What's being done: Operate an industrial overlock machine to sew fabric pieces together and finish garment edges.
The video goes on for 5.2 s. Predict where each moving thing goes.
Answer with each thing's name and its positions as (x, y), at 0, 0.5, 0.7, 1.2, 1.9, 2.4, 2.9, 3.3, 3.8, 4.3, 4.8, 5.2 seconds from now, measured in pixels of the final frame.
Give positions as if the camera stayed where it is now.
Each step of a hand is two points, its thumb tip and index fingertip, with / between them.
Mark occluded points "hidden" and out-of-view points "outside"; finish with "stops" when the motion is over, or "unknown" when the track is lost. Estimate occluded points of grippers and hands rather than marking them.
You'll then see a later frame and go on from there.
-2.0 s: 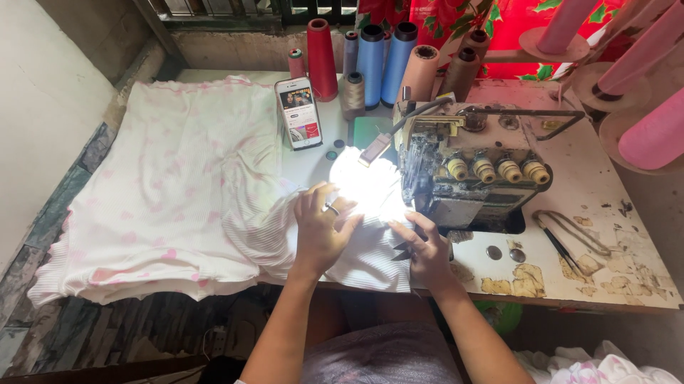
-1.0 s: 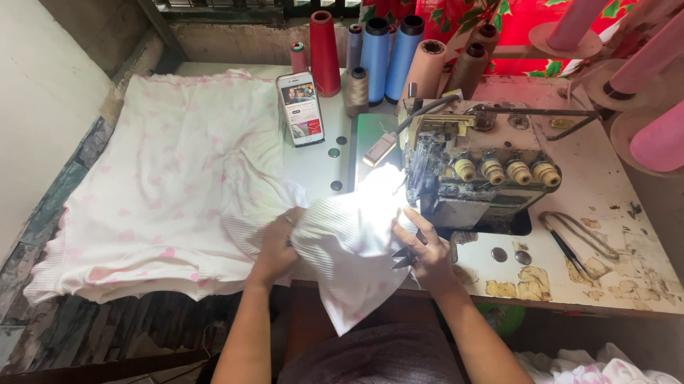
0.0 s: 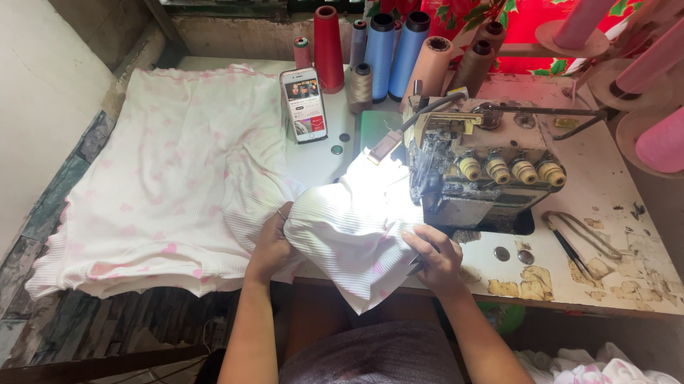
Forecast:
white ribbed garment piece with pink hearts: (353, 228) (353, 221) (351, 220) (350, 216) (351, 214) (351, 212) (356, 206) (357, 204) (359, 200) (368, 196) (368, 218) (361, 218)
pink-handled thread snips: (417, 263) (413, 257) (411, 257) (411, 256) (413, 254) (413, 255) (415, 251) (418, 249) (419, 245) (423, 243) (424, 245) (420, 251)
left hand: (315, 232)/(315, 212) (309, 228)/(311, 205) (306, 226)/(308, 201) (308, 227)/(308, 199) (309, 229)/(309, 204) (310, 231)/(308, 206) (312, 230)/(311, 208) (312, 233)/(311, 211) (311, 243)/(308, 200) (344, 197)/(339, 197) (334, 284)/(346, 225) (315, 228)/(323, 206)
right hand: (399, 249)/(402, 235) (402, 238)/(397, 227) (402, 239)/(394, 229) (400, 240)/(395, 227) (404, 238)/(397, 226) (404, 238)/(396, 225) (416, 237)/(403, 220) (413, 233)/(404, 217) (408, 230)/(410, 214) (408, 229)/(408, 214) (416, 232)/(407, 224) (409, 234)/(401, 224)

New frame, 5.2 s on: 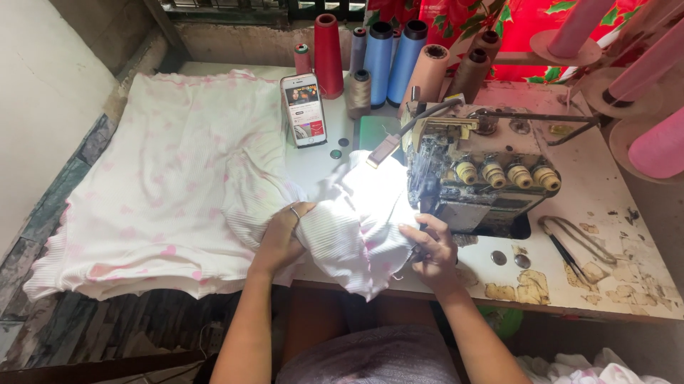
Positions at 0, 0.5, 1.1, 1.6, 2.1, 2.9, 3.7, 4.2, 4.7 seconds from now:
white ribbed garment piece with pink hearts: (360, 222) (360, 219) (361, 209) (364, 199) (359, 184) (342, 177) (337, 188) (334, 189) (321, 189)
pink-handled thread snips: (419, 255) (417, 253) (417, 251) (417, 258) (420, 254) (435, 249) (440, 243) (443, 240) (459, 250)
left hand: (315, 232)/(323, 209) (317, 238)/(323, 210) (316, 237)/(321, 209) (308, 212)/(310, 181) (412, 222)/(405, 197) (390, 184)/(387, 165) (364, 194)/(356, 172) (363, 195)/(353, 180) (362, 193)/(352, 164)
right hand: (408, 238)/(400, 228) (397, 244)/(401, 225) (408, 235)/(403, 223) (407, 243)/(408, 236) (413, 240)/(412, 233) (414, 238)/(426, 248) (409, 204)/(414, 207) (428, 246)/(440, 243) (449, 239)/(445, 225)

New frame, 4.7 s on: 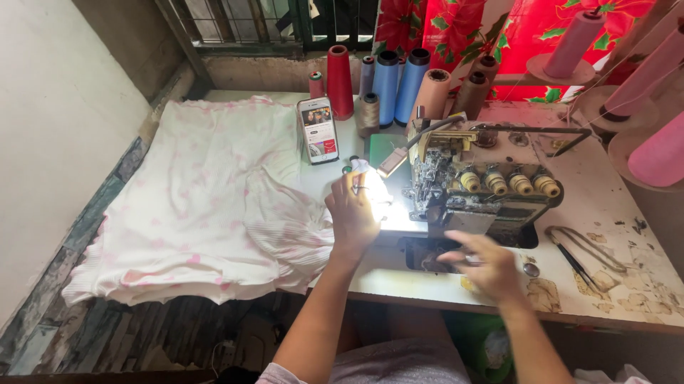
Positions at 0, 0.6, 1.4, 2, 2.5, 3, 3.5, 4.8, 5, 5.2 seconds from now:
pink-handled thread snips: (470, 259) hidden hidden hidden hidden hidden (444, 238) (433, 224) stops
thin strand of sewing thread: hidden hidden hidden (409, 97) (435, 94) hidden hidden hidden hidden hidden
left hand: (376, 206)/(366, 178) (411, 187)/(403, 189) (407, 179)/(408, 186) (417, 177)/(410, 177) (412, 191)/(418, 187) (423, 194)/(421, 196) (417, 194)/(415, 197) stops
right hand: (460, 248)/(456, 235) (559, 157)/(542, 178) (544, 121)/(548, 119) (416, 115)/(439, 105) (432, 77)/(450, 74) (486, 206)/(495, 231) (435, 249)/(447, 235) (425, 225)/(434, 218) stops

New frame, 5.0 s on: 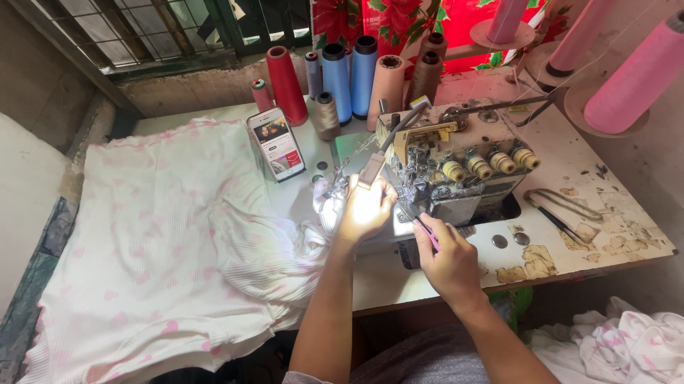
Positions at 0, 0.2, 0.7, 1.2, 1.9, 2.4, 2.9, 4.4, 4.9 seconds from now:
pink-handled thread snips: (423, 227) (424, 227) (427, 225) (429, 226) (486, 249) (527, 255) (529, 252) (411, 226) (415, 241)
left hand: (394, 197)/(390, 202) (395, 196)/(392, 201) (394, 196)/(391, 201) (392, 195)/(388, 200) (374, 181)/(367, 176) (407, 198)/(397, 187) (397, 194)/(397, 187) (389, 185)/(382, 188) (386, 190)/(379, 183)
right hand: (414, 229)/(420, 218) (413, 227)/(418, 217) (418, 220)/(419, 216) (419, 220)/(418, 214) (481, 257)/(475, 240) (528, 263)/(528, 244) (528, 259)/(530, 241) (402, 228)/(411, 227) (402, 245)/(418, 243)

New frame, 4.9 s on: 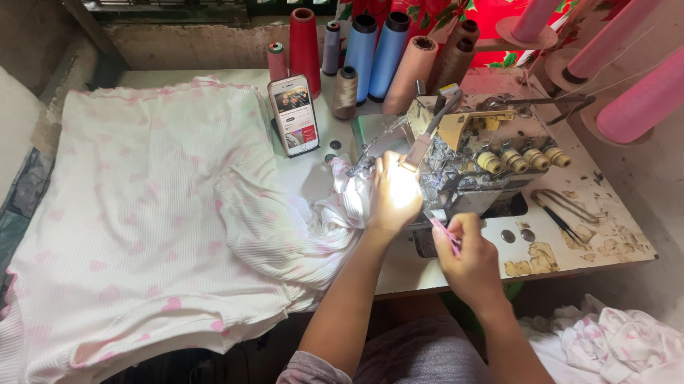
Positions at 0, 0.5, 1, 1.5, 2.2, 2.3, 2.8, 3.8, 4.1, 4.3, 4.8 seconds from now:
pink-handled thread snips: (442, 230) (527, 252) (530, 245) (558, 254) stops
thin strand of sewing thread: hidden hidden hidden hidden hidden hidden hidden (438, 175) (428, 179) (431, 175) (450, 224)
left hand: (416, 176)/(408, 169) (430, 183)/(430, 184) (424, 185)/(417, 188) (422, 187)/(418, 193) (422, 187)/(419, 187) (418, 188)/(414, 189) (334, 182)/(338, 179) (422, 172)/(417, 154) (394, 170)/(391, 171) (389, 167)/(394, 158) (422, 157)/(419, 151)
right hand: (436, 233)/(451, 233) (526, 265)/(531, 248) (530, 234)/(534, 216) (561, 198)/(581, 171) (561, 158)/(536, 144) (565, 162)/(538, 149) (566, 164)/(537, 150) (457, 189)/(457, 192) (461, 184)/(462, 187) (462, 193)/(462, 198) (456, 250)/(453, 255)

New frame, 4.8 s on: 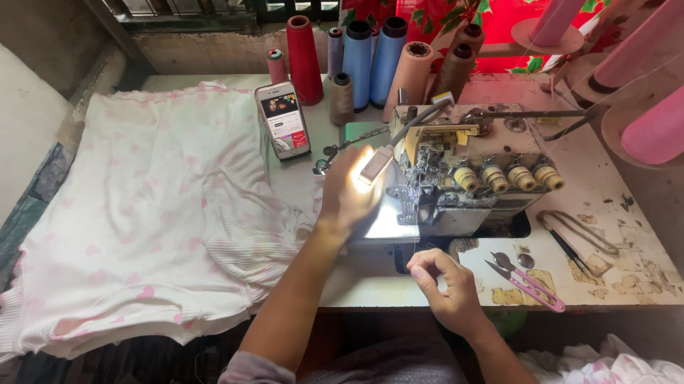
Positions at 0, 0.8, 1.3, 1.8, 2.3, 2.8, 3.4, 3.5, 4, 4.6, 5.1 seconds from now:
pink-handled thread snips: (527, 284) (527, 277) (459, 276) (525, 269) (520, 279) stops
black tweezers with cord loop: (569, 251) (569, 251) (569, 251) (569, 251) (628, 253) (442, 306) (443, 304) (439, 294) (437, 294) (439, 300) (452, 259)
thin strand of sewing thread: (414, 241) (431, 248) (438, 251) (424, 249) (404, 250) (414, 251) (406, 253) (405, 249) (407, 244) (409, 241) (413, 242)
left hand: (386, 169)/(384, 163) (427, 260)/(424, 272) (434, 263)/(432, 272) (419, 271)/(423, 279) (396, 266)/(402, 273) (395, 259)/(394, 267) (385, 257)/(395, 260) (387, 263)/(396, 251) (400, 257)/(401, 258) (392, 251)/(402, 251) (387, 230)/(384, 217)
right hand: (416, 269)/(414, 274) (521, 284)/(530, 279) (446, 280)/(457, 270) (529, 260)/(535, 245) (620, 250)/(626, 248) (421, 297)/(434, 297) (421, 290)/(433, 295) (425, 288)/(436, 293) (414, 282)/(426, 288) (417, 283)/(429, 290) (431, 246)/(444, 253)

